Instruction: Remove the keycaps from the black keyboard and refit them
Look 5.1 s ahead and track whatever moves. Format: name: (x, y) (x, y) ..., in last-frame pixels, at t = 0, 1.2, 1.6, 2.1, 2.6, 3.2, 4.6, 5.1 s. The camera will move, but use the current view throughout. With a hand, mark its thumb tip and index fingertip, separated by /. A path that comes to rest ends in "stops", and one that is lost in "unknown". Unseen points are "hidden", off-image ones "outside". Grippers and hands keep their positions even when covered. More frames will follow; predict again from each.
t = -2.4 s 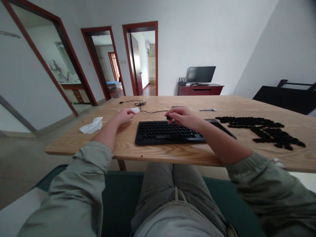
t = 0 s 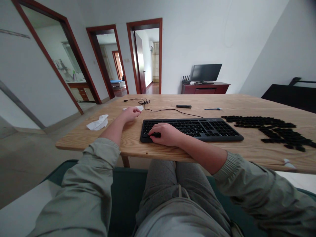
black keycap: hidden hidden hidden hidden hidden hidden (245, 127) (167, 125)
right hand: (152, 138)/(148, 137) (151, 137)/(148, 137) (152, 138)/(147, 137) (154, 141)/(147, 138) (155, 141)/(148, 137) (154, 140)/(146, 132) (239, 125)/(239, 122) (166, 128)/(166, 125)

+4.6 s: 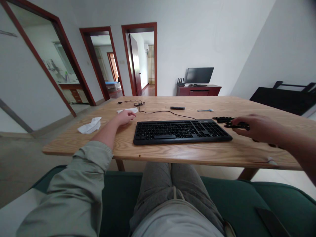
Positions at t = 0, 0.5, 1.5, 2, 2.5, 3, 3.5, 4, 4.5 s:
black keycap: (234, 127) (161, 127) (163, 129) (161, 130) (155, 130) (148, 137) stops
right hand: (228, 126)/(228, 123) (160, 130)/(160, 127) (164, 132)/(160, 131) (164, 133)/(158, 131) (155, 134)/(152, 129) (150, 139)/(146, 138) (153, 140)/(145, 140) (154, 141)/(145, 140) (154, 142)/(145, 137)

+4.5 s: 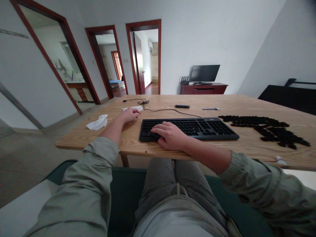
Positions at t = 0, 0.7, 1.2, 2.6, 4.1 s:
black keycap: hidden hidden hidden (167, 120) (158, 134)
right hand: (159, 139)/(151, 133) (230, 135)/(223, 131) unknown

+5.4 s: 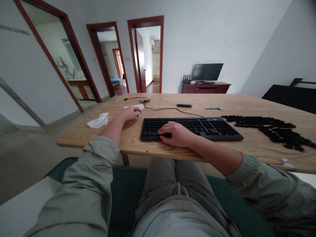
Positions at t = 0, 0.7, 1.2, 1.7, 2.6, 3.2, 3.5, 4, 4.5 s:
right hand: (161, 137)/(158, 136) (164, 139)/(156, 137) (164, 140)/(157, 137) (164, 139)/(157, 136) (160, 138)/(160, 138) (155, 137)/(158, 134) (154, 136)/(159, 132) (162, 135)/(160, 135) (160, 134)/(161, 133)

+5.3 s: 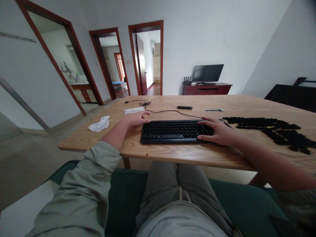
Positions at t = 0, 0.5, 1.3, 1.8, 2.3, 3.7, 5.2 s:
black keycap puller tool: (185, 107) (185, 107) (185, 107) (185, 107) hidden (174, 118) (178, 128)
left hand: (152, 121)/(150, 115) (160, 137)/(162, 124) (159, 139)/(164, 123) (159, 121)/(159, 116) (150, 118)/(151, 117) (160, 129)/(159, 127) (159, 136)/(160, 138)
right hand: (200, 137)/(198, 125) (201, 142)/(197, 125) (200, 143)/(195, 127) (189, 112)/(190, 108) unknown

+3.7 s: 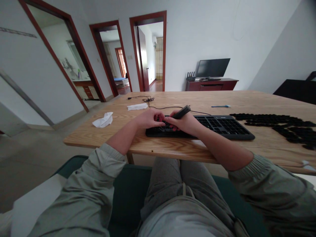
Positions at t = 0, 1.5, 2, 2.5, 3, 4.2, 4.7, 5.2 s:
black keycap puller tool: (181, 113) (184, 124) (182, 126) (183, 128) (177, 132) (173, 135) stops
left hand: (165, 124)/(163, 123) (164, 132)/(165, 135) (162, 131)/(165, 133) (162, 131)/(166, 133) (162, 131)/(163, 133) (163, 131)/(163, 133) (160, 132)/(165, 130) (162, 133)/(165, 131)
right hand: (164, 119)/(169, 121) (169, 130)/(171, 128) (168, 131)/(164, 127) (169, 131)/(165, 131) (167, 131)/(166, 121) (169, 130)/(167, 133) stops

